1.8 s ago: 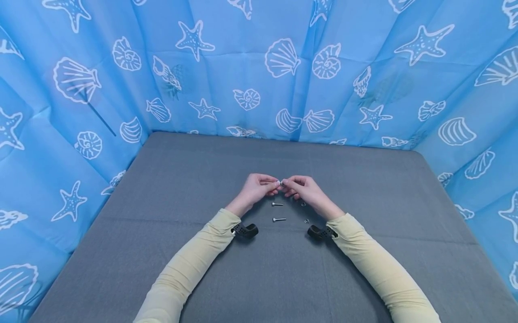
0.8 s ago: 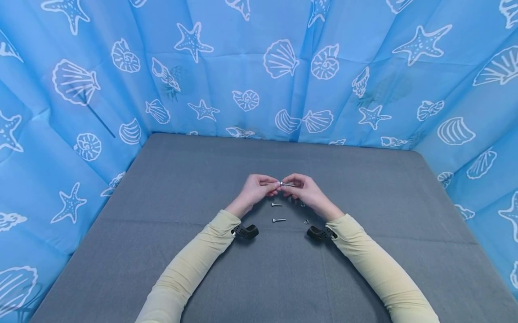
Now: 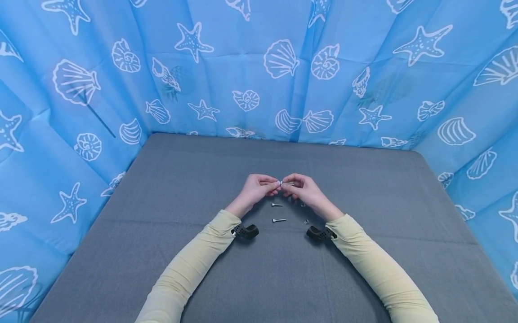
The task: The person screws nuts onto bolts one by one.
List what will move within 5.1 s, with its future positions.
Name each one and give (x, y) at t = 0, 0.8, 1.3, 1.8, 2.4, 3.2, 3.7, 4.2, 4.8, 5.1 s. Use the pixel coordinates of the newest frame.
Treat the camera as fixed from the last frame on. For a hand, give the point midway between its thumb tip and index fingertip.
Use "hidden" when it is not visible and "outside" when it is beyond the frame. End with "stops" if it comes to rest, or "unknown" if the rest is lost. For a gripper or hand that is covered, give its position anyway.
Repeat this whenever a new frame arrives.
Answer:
left hand: (285, 183) (285, 183) (285, 183) (284, 183) (282, 180) (283, 173) (283, 173) (281, 173) (274, 186) (275, 194)
right hand: (287, 185) (287, 184) (288, 183) (286, 184) (288, 181) (292, 173) (294, 174) (295, 173) (310, 186) (312, 194)

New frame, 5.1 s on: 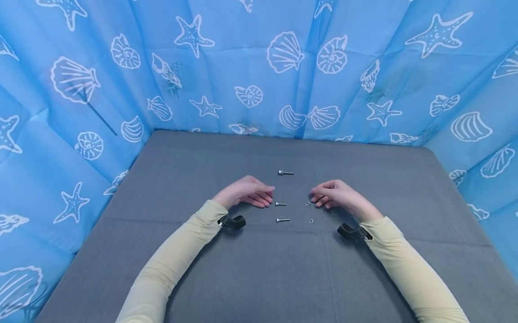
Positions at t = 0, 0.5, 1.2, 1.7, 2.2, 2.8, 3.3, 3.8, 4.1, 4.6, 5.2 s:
silver bolt: (281, 205) (281, 205) (281, 205) (281, 204) (283, 193) (288, 177) stops
silver hex nut: (308, 204) (308, 204) (307, 204) (308, 203) (306, 193) (295, 177) (293, 176) stops
left hand: (279, 193) (284, 200) (283, 205) (283, 204) (285, 195) (289, 178) stops
right hand: (317, 193) (314, 200) (313, 205) (314, 203) (312, 193) (300, 177) (298, 175) stops

